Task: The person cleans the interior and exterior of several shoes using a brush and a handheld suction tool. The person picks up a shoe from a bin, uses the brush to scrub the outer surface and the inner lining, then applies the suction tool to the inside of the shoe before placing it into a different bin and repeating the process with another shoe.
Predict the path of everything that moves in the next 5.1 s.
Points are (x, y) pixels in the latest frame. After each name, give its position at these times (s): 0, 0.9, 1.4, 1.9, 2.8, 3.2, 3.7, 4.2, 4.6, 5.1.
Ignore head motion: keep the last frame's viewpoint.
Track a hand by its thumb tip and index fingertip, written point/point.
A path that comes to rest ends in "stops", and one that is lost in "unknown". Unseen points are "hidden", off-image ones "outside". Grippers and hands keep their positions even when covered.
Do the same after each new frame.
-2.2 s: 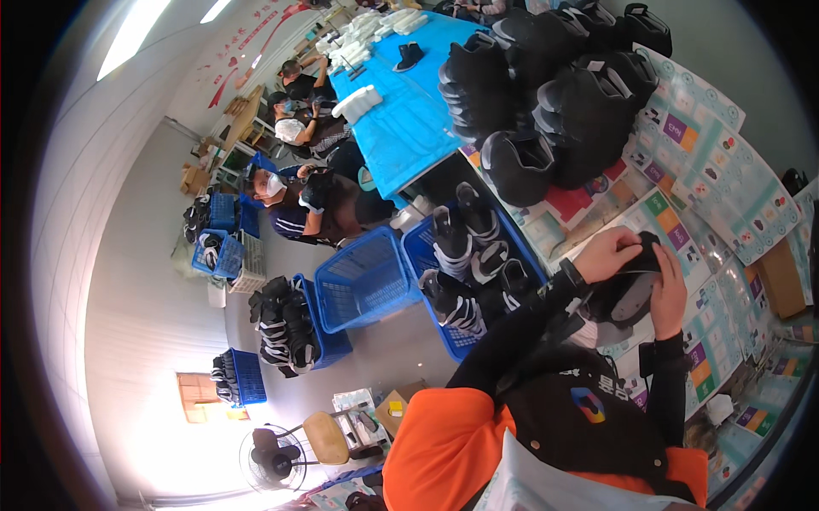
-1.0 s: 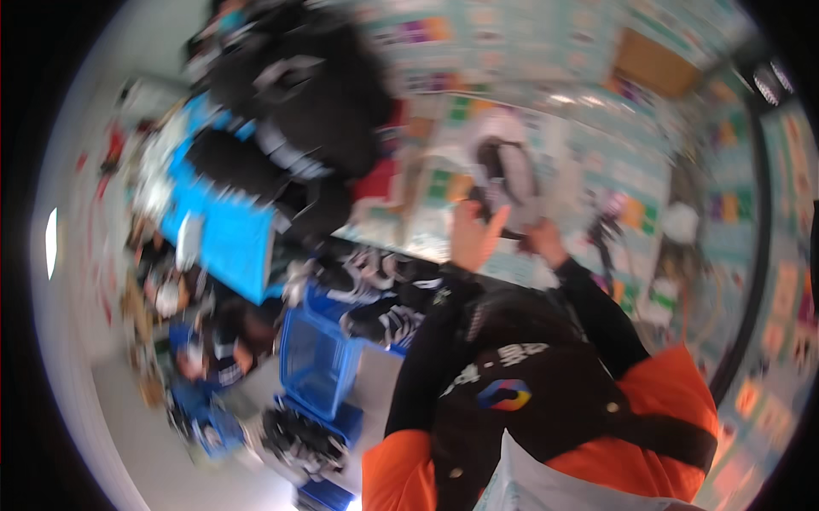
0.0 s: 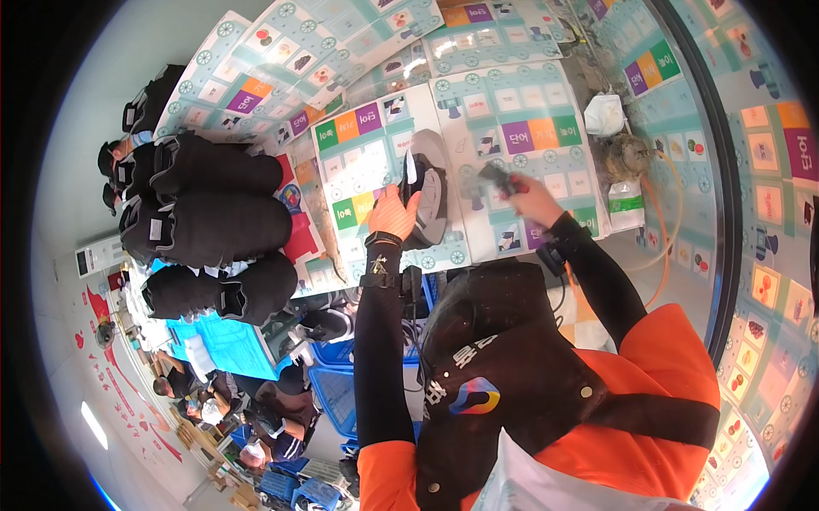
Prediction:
black shoe upper with grey lining: (424, 189) (429, 193) (400, 201) (417, 211) (410, 182) (408, 192) (407, 196) (408, 195) (401, 186) (402, 197)
red-handled spray tool with hose: (502, 180) (476, 200) (467, 211) (494, 205) (451, 202) (446, 204) (435, 213) (447, 217) (457, 195) (452, 199)
left hand: (416, 195)/(394, 191) (417, 186)/(398, 183) (436, 133)/(418, 126) (437, 144)/(431, 144) (390, 165)/(391, 147) (389, 186)/(390, 159) (394, 179)/(389, 169) (384, 185)/(381, 173) (386, 213)/(378, 197) (391, 234)/(379, 220)
right hand: (512, 195)/(507, 189) (483, 211)/(480, 207) (480, 211)/(470, 205) (507, 212)/(494, 205) (462, 208)/(457, 202) (458, 211)/(452, 207) (451, 216)/(446, 214) (456, 225)/(453, 219) (468, 202)/(467, 198) (463, 202)/(462, 203)

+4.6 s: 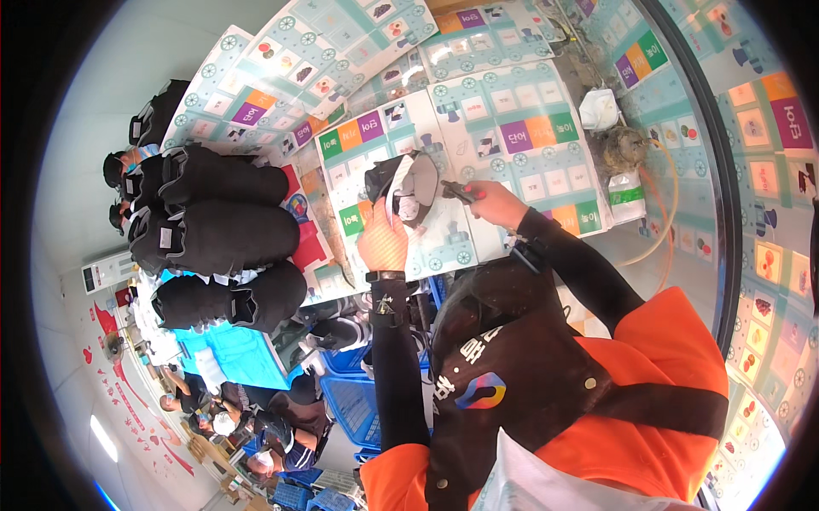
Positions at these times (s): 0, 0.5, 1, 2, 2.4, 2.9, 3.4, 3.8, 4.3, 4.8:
black shoe upper with grey lining: (404, 188) (406, 198) (403, 210) (404, 220) (407, 219) (405, 212) (416, 197) (416, 217) (326, 201) (390, 212)
red-handled spray tool with hose: (459, 193) (455, 197) (456, 197) (450, 217) (453, 229) (463, 217) (502, 184) (486, 172) (499, 156) (478, 201)
left hand: (392, 214)/(383, 199) (397, 235)/(385, 223) (395, 257)/(384, 247) (401, 267)/(393, 264) (404, 267)/(394, 262) (406, 256)/(413, 255) (407, 211)/(380, 184) (400, 206)/(387, 205) (309, 215)/(282, 204) (409, 204)/(406, 194)
right hand: (471, 200)/(469, 197) (465, 201)/(465, 202) (464, 206)/(465, 204) (462, 233)/(457, 227) (468, 241)/(464, 237) (471, 228)/(459, 223) (517, 196)/(504, 189) (505, 183)/(491, 176) (512, 172)/(498, 161) (492, 219)/(485, 209)

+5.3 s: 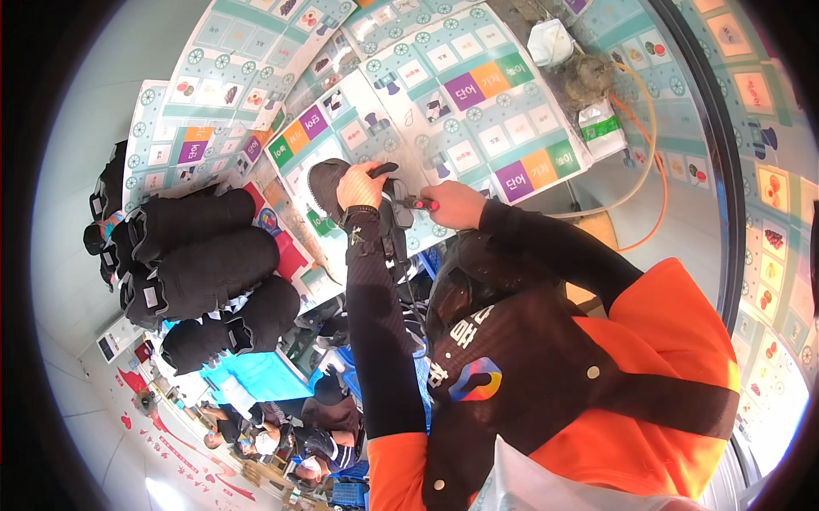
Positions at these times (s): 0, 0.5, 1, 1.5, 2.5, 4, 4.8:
black shoe upper with grey lining: (352, 189) (349, 190) (332, 167) (343, 184) (363, 183) (349, 200) (347, 241)
red-handled spray tool with hose: (418, 203) (428, 208) (415, 184) (428, 198) (440, 176) (426, 195) (432, 158)
left hand: (387, 172)/(378, 167) (386, 174)/(382, 167) (358, 177)/(358, 163) (384, 174)/(378, 169) (380, 204)/(371, 202) (374, 218)/(363, 215) (346, 266)/(332, 258)
right hand: (433, 207)/(429, 206) (445, 209)/(442, 205) (435, 190)/(427, 184) (441, 199)/(438, 197) (454, 192)/(449, 184) (448, 203)/(444, 199) (399, 153)/(404, 156)

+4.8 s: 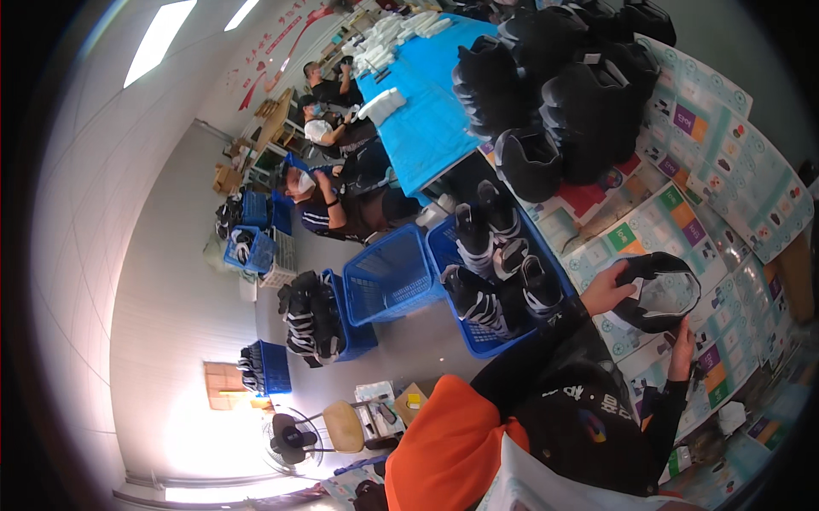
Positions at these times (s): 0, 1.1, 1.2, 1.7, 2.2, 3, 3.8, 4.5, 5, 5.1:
black shoe upper with grey lining: (653, 291) (592, 294) (600, 295) (622, 303) (715, 306) (733, 324) (752, 323) (738, 323) (740, 331) (738, 331)
red-handled spray tool with hose: (674, 342) (687, 371) (684, 373) (699, 379) (690, 342) (694, 352) (698, 355) (690, 362) (690, 363) (682, 363)
left hand: (633, 288)/(634, 273) (592, 266)/(590, 259) (594, 268)/(590, 261) (608, 274)/(603, 269) (614, 250)/(613, 248) (645, 265)/(642, 260) (637, 252)/(637, 247) (629, 247)/(631, 240) (640, 260)/(644, 253) (639, 261)/(642, 255)
right hand: (683, 318)/(673, 317) (680, 386)/(691, 378) (679, 387)/(693, 377) (688, 383)/(699, 383) (682, 355)/(684, 343) (684, 362)/(690, 354) (692, 369)/(697, 363) (689, 379)/(693, 370) stops

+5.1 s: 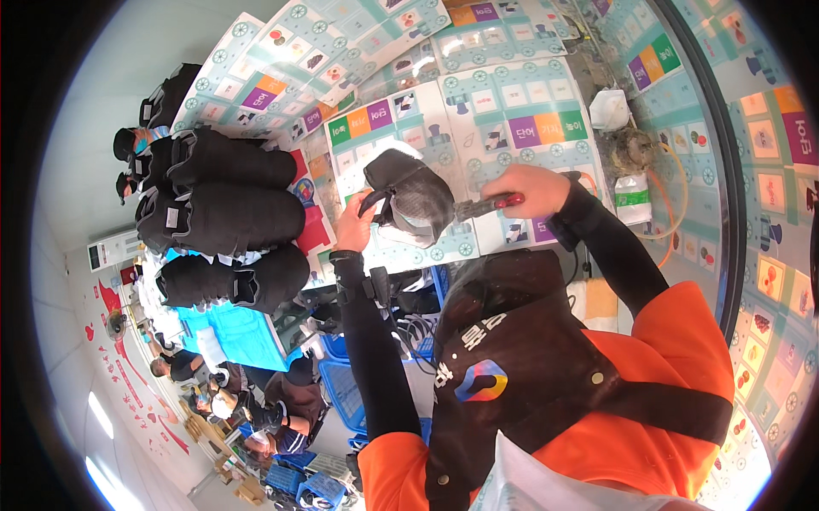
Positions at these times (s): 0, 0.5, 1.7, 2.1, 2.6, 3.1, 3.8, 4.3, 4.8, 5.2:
black shoe upper with grey lining: (409, 195) (413, 204) (340, 335) (340, 336) (266, 354) (258, 351) stops
red-handled spray tool with hose: (488, 206) (500, 187) hidden hidden hidden hidden hidden hidden (506, 255) (506, 255)
black shoe upper with grey lining: (271, 278) (271, 278) (271, 278) (271, 278) (271, 278) (271, 278) (252, 291) (264, 277) (262, 335) (350, 292)
left hand: (374, 206)/(371, 199) (373, 221)/(370, 215) (351, 340)/(350, 345) (347, 343)/(345, 349) (261, 366)/(266, 356) (353, 297)/(350, 295) (263, 285)/(239, 284) (269, 284)/(266, 282) (255, 369)/(241, 367) (324, 310)/(307, 301)
right hand: (509, 205)/(501, 196) (514, 199)/(504, 190) (241, 487)/(228, 507) (230, 436)/(280, 465) (274, 379)/(289, 369) (286, 341)/(295, 330) (319, 288)/(320, 289) (299, 260)/(297, 252) (281, 318)/(246, 299) (336, 259)/(316, 254)

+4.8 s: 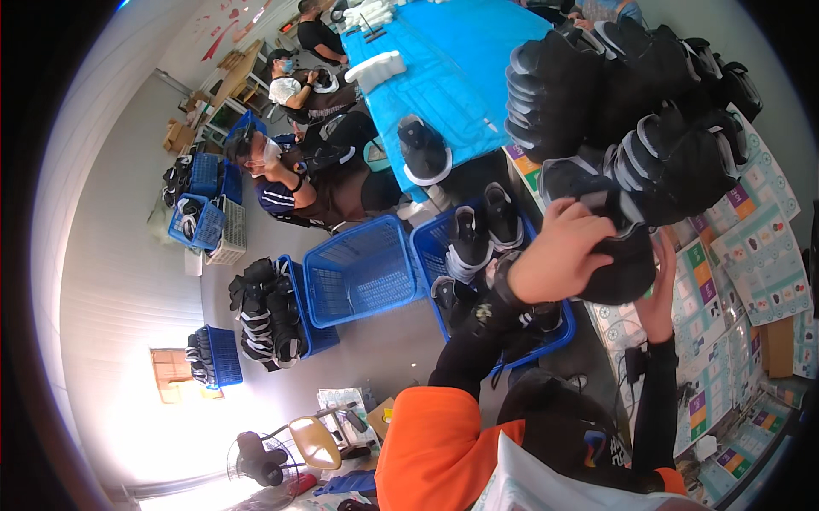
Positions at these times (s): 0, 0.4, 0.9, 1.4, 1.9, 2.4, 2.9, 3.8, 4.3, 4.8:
red-handled spray tool with hose: (635, 363) (635, 363) (635, 363) (635, 363) (635, 363) (635, 363) (635, 363) (635, 363) (635, 363) (712, 415)
black shoe upper with grey lining: (612, 249) (646, 346) (657, 394) (674, 395) (656, 383) (644, 373) (637, 369) (671, 348) (675, 341) (665, 349)
left hand: (604, 260)/(612, 240) (647, 335)/(648, 309) (660, 389)/(666, 373) (676, 394)/(684, 383) (657, 382)/(664, 371) (638, 352)/(636, 349) (635, 329)/(629, 327) (656, 344)/(651, 326) (670, 373)/(673, 350) (669, 352)/(681, 336)
right hand: (629, 275)/(660, 236) (679, 333)/(684, 314) (686, 392)/(692, 377) (701, 400)/(706, 388) (695, 391)/(697, 380) (685, 369)/(685, 370) (683, 352)/(678, 355) (697, 375)/(705, 368) (658, 384)/(653, 382) (664, 404)/(675, 399)

